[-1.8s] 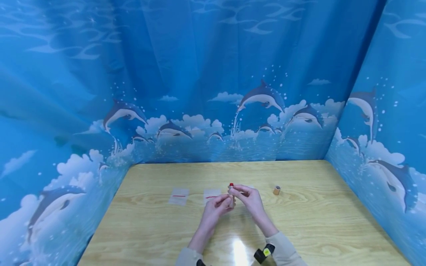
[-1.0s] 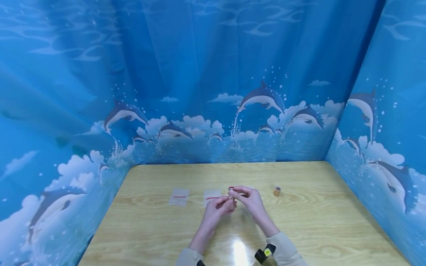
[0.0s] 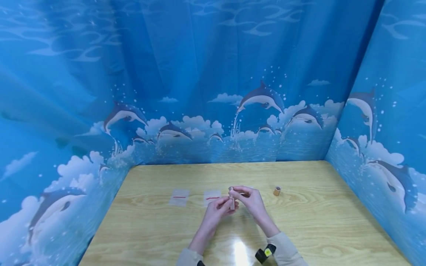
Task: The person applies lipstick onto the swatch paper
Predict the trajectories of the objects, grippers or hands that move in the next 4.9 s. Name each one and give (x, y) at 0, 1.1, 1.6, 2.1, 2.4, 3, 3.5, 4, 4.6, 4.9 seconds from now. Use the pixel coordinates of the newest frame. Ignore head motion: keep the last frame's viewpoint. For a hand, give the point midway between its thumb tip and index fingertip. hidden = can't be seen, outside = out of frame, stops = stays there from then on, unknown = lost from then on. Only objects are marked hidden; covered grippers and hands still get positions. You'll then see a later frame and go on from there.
copper lipstick cap: (277, 191) (277, 191) (277, 191) (277, 191) (277, 191) (281, 189) (277, 185) (269, 182) (259, 183) (255, 183)
right hand: (230, 190) (239, 183) (263, 176) (276, 178) (277, 184) (275, 190) (271, 186) (263, 183) (254, 183) (250, 185)

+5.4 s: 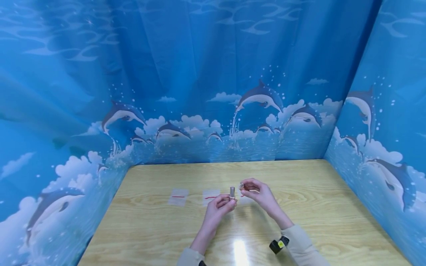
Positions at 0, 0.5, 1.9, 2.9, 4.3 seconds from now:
lipstick tube: (232, 196) (233, 196) (234, 199) (234, 199) (267, 188)
copper lipstick cap: (244, 186) (240, 189) (236, 190) (234, 192) (268, 183)
left hand: (234, 198) (234, 200) (235, 203) (235, 203) (267, 191)
right hand: (241, 188) (237, 189) (233, 189) (233, 191) (266, 181)

